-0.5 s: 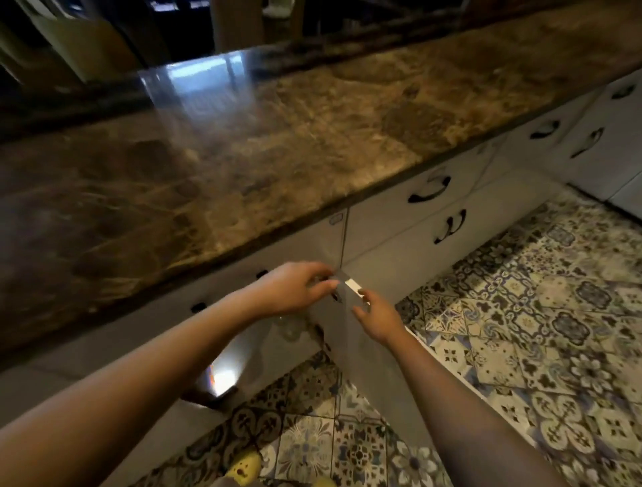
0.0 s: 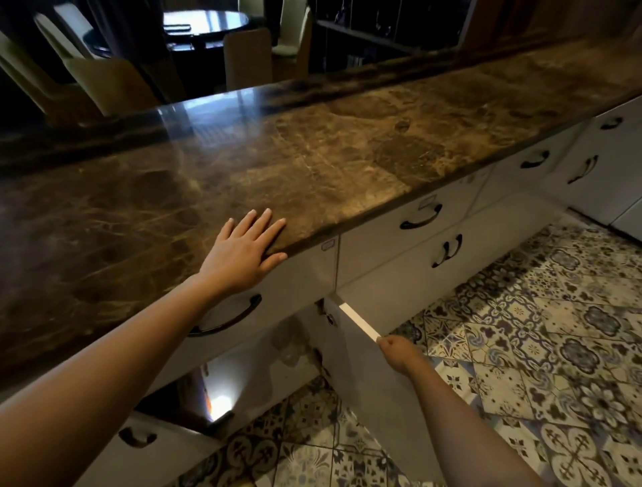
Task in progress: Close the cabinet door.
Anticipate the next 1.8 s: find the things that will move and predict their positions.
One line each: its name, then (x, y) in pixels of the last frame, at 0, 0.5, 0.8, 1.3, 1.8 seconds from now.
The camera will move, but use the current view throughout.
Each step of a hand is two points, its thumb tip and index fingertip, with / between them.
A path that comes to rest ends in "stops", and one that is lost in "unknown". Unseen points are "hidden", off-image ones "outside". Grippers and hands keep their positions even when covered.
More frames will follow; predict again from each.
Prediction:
white cabinet door with black handle: (383, 400) (382, 416) (351, 441) (276, 440) (228, 385)
left hand: (286, 252)/(283, 215) (286, 247)/(284, 215) (278, 249)/(281, 218) (107, 292)/(123, 251) (103, 288)/(108, 251)
right hand: (380, 338)/(384, 348) (370, 356)/(367, 366) (346, 377)/(343, 368) (289, 377)/(297, 377) (254, 349)/(250, 355)

